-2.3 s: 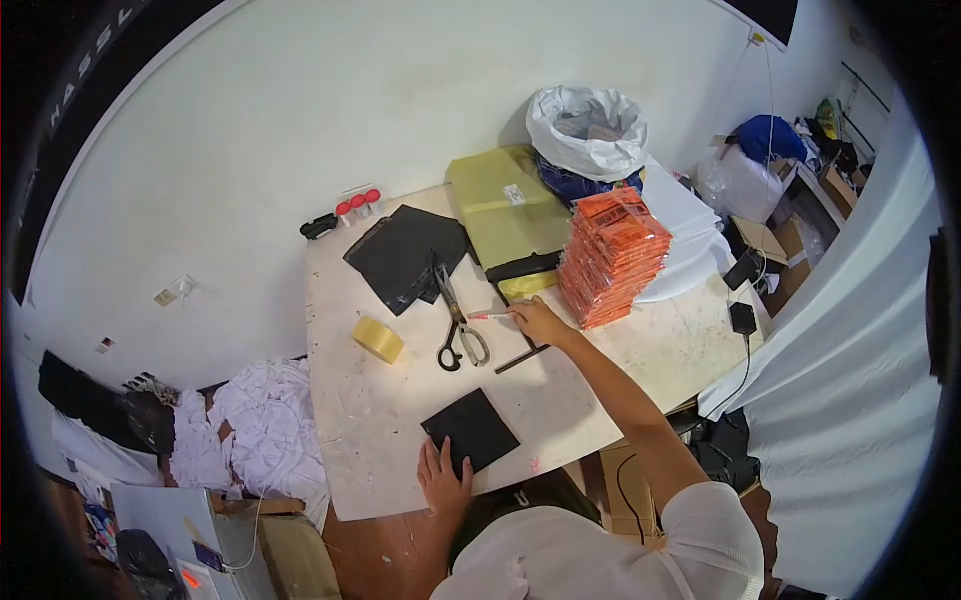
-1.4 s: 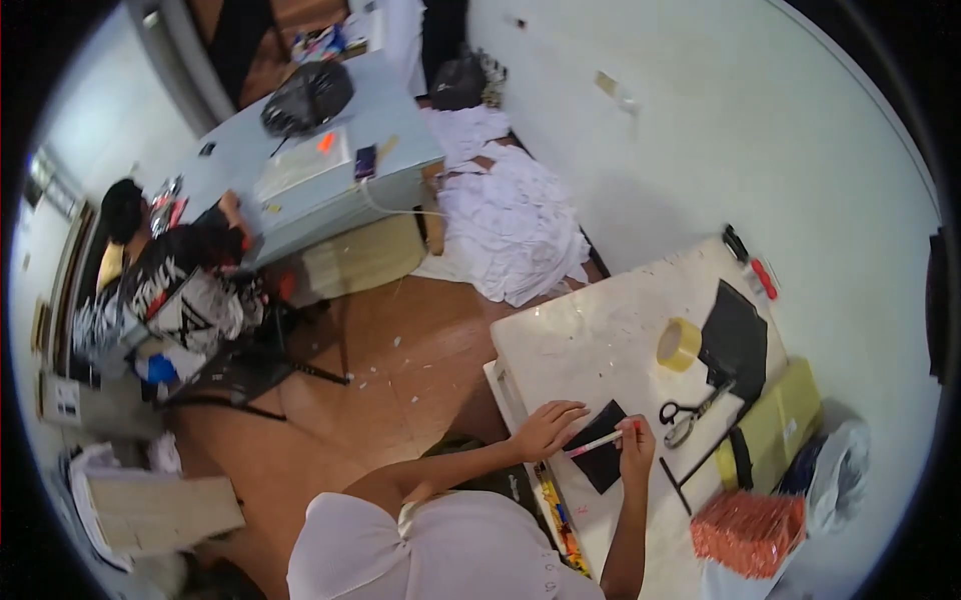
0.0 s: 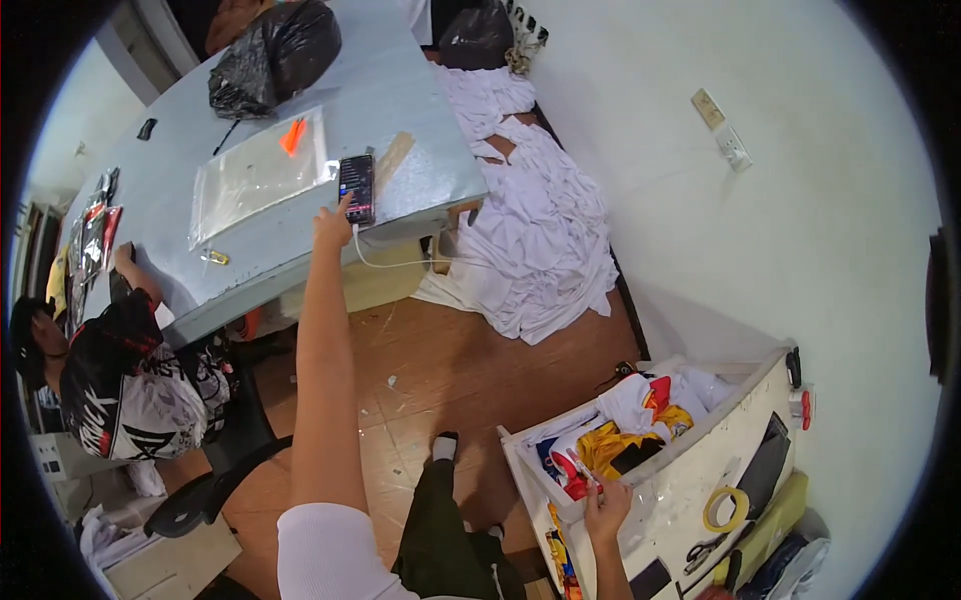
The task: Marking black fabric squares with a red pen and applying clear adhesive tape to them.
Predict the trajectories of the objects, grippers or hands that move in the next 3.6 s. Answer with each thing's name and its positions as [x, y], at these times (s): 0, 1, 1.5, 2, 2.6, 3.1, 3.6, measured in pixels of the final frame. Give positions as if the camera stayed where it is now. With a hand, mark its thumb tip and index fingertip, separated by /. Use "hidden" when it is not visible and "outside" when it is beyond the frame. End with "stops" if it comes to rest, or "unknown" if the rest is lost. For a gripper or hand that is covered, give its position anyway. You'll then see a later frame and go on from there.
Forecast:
white marker pen with red end: [599, 489] [647, 520] outside outside outside outside outside
translucent red pen cap: hidden [645, 498] outside outside outside [619, 568] [619, 575]
black square pouch: [650, 579] [650, 579] [650, 579] [650, 579] [650, 579] [626, 596] [626, 595]
left hand: [345, 227]/[353, 193] [440, 366]/[429, 341] outside outside [624, 561]/[620, 551] [623, 570]/[624, 563] [622, 580]/[634, 569]
right hand: [591, 484]/[594, 475] [655, 544]/[653, 535] outside outside outside [653, 593]/[657, 589] [653, 598]/[652, 595]

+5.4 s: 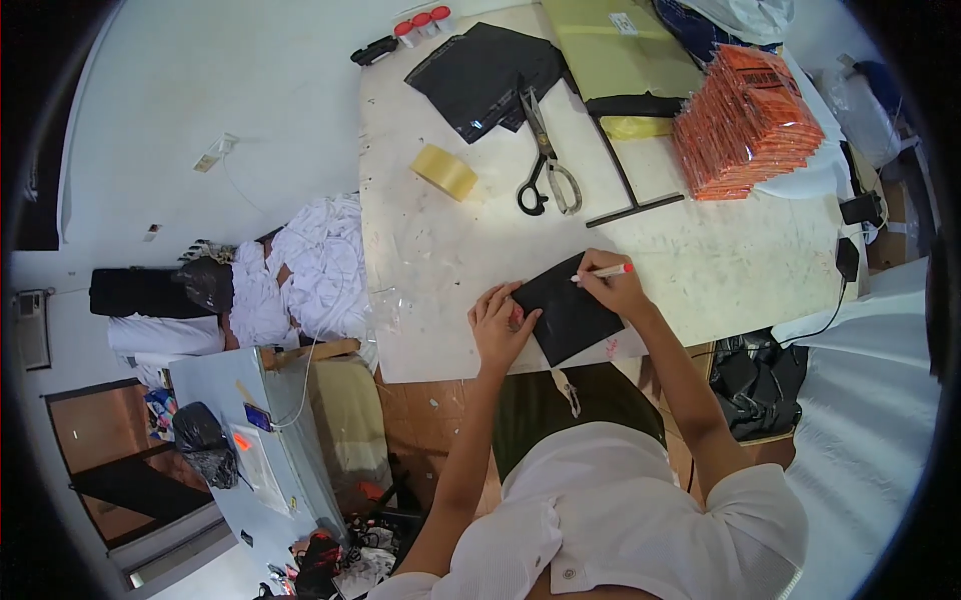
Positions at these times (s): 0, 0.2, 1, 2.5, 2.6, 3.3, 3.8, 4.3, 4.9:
white marker pen with red end: [604, 271] [606, 265] [615, 260] [766, 574] [762, 577] hidden [796, 493] [747, 477] [795, 482]
translucent red pen cap: [515, 313] [515, 314] [514, 318] [713, 290] [731, 297] hidden hidden [781, 432] [775, 438]
black square pouch: [568, 307] [568, 307] [567, 307] [744, 453] [745, 458] hidden [826, 446] hidden hidden
right hand: [582, 277]/[586, 277] [584, 268]/[588, 266] [594, 261]/[599, 260] [749, 474]/[775, 510] [746, 481]/[770, 518] unknown

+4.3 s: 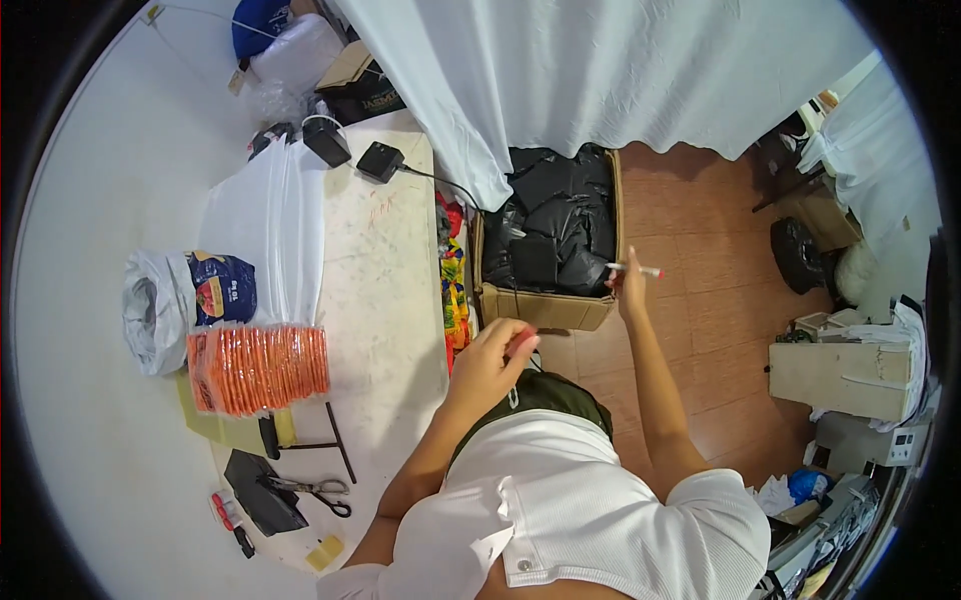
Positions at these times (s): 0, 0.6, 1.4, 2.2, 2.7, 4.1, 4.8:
white marker pen with red end: [635, 270] [587, 316] [530, 336] [363, 479] [308, 430] [291, 456] [291, 456]
translucent red pen cap: [520, 340] [520, 362] hidden [360, 491] [301, 429] [282, 452] [282, 452]
left hand: [530, 336]/[525, 331] [531, 369]/[520, 354] [446, 389]/[454, 428] [354, 538]/[338, 537] outside [396, 553]/[386, 573] [385, 529]/[363, 537]
right hand: [631, 248]/[618, 267] [551, 300]/[555, 330] [450, 404]/[444, 425] [366, 469]/[358, 471] [318, 435]/[302, 429] [224, 454]/[220, 450] [283, 499]/[270, 499]

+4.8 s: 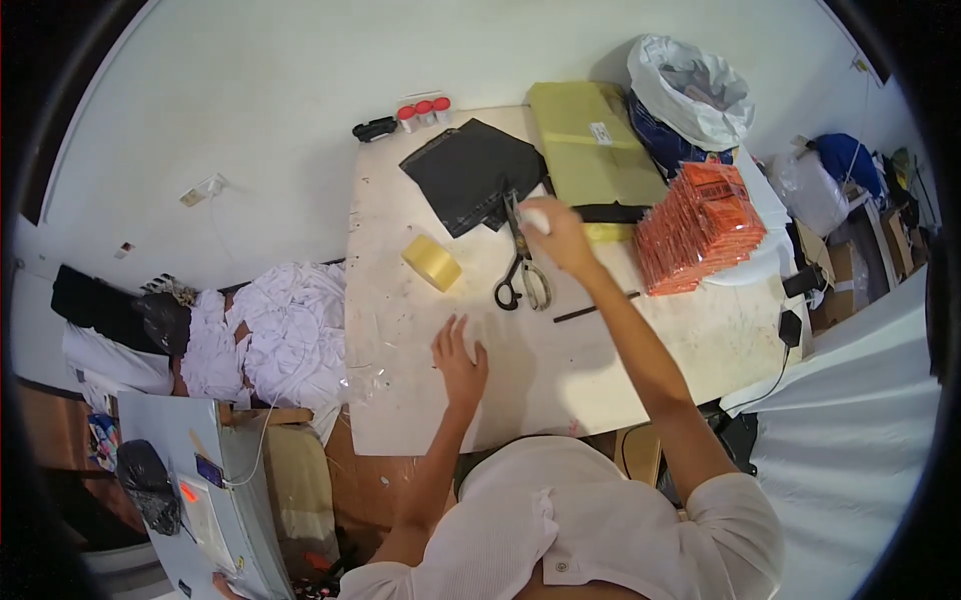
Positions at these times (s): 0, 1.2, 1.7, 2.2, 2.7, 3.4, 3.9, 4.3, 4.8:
black square pouch: [470, 175] [470, 175] [466, 169] [465, 170] [465, 168] [518, 216] [543, 324] [517, 382] [506, 374]
left hand: [476, 345]/[464, 318] [488, 355]/[489, 335] [492, 355]/[493, 336] [492, 356]/[485, 329] [492, 354]/[490, 332] [541, 325]/[476, 285] [527, 337]/[532, 331] [478, 342]/[483, 346] [483, 356]/[475, 334]
right hand: [528, 225]/[526, 206] [472, 249]/[459, 221] [472, 223]/[471, 220] [482, 217]/[469, 200] [477, 221]/[468, 202] [546, 209]/[520, 182] [620, 313]/[588, 237] [565, 333]/[563, 320] [541, 341]/[551, 331]

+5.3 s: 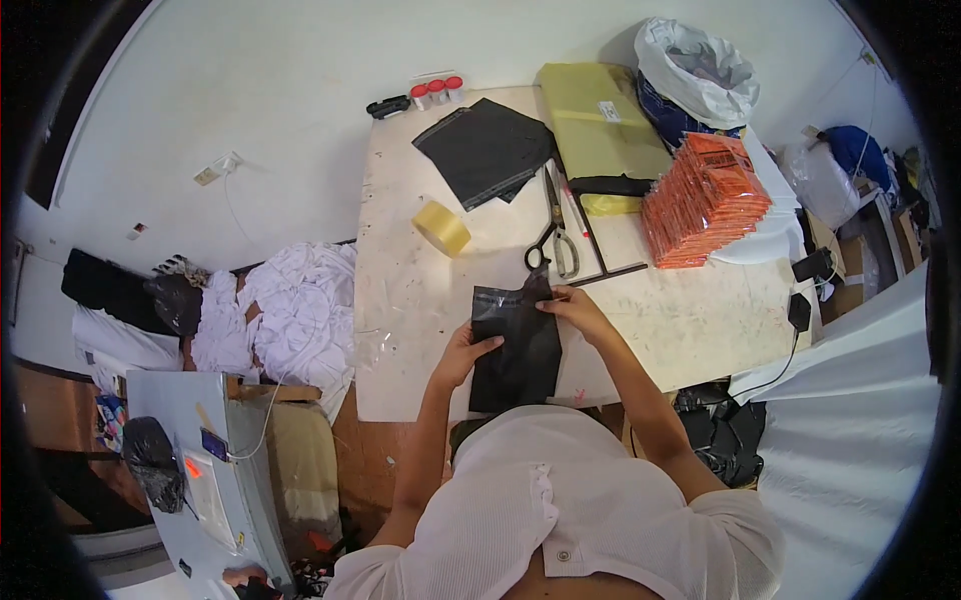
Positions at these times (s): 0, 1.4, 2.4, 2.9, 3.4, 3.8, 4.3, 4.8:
black square pouch: [515, 345] [545, 333] [531, 334] stops
left hand: [500, 341]/[500, 322] [350, 297]/[348, 291] [557, 366]/[550, 324] [539, 365]/[530, 323] [534, 366]/[526, 325] [489, 285]/[482, 270] [516, 266]/[507, 270] [519, 291]/[518, 285]
right hand: [539, 308]/[535, 297] [586, 295]/[588, 293] [580, 339]/[603, 305] [580, 409]/[571, 376] [598, 406]/[587, 379] [595, 309]/[594, 307] [582, 286]/[585, 278] [606, 273]/[603, 265]

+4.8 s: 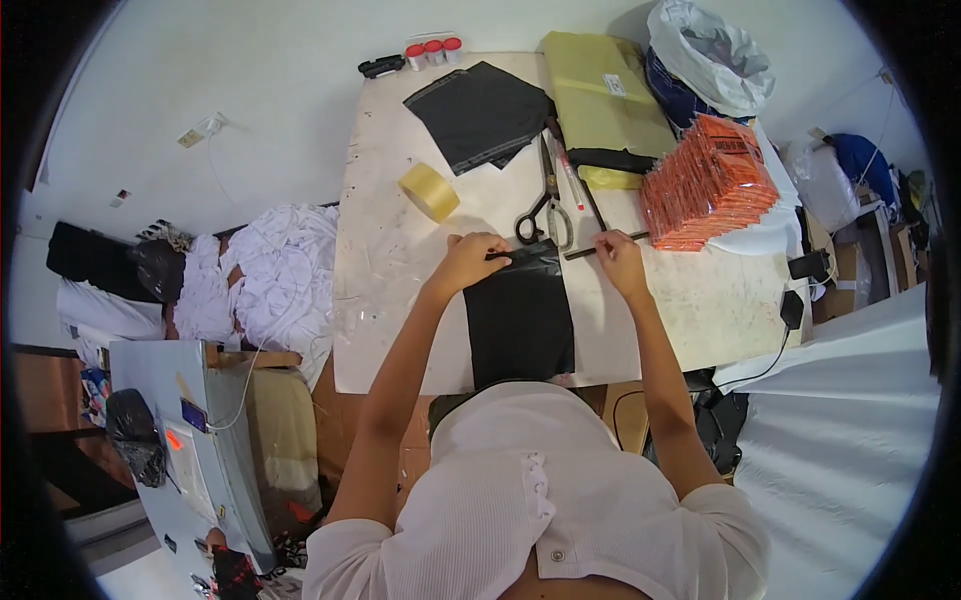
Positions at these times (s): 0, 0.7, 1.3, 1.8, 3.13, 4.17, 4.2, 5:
left hand: [505, 262]/[505, 255] [472, 280]/[474, 249] [464, 271]/[466, 262] [476, 287]/[475, 264] [467, 286]/[474, 277] [469, 296]/[476, 288] [469, 296]/[475, 289] [456, 310]/[468, 294]
right hand: [598, 248]/[595, 240] [551, 278]/[548, 257] [564, 269]/[558, 259] [574, 268]/[562, 256] [574, 279]/[567, 271] [575, 291]/[568, 285] [575, 292]/[569, 285] [572, 299]/[563, 281]

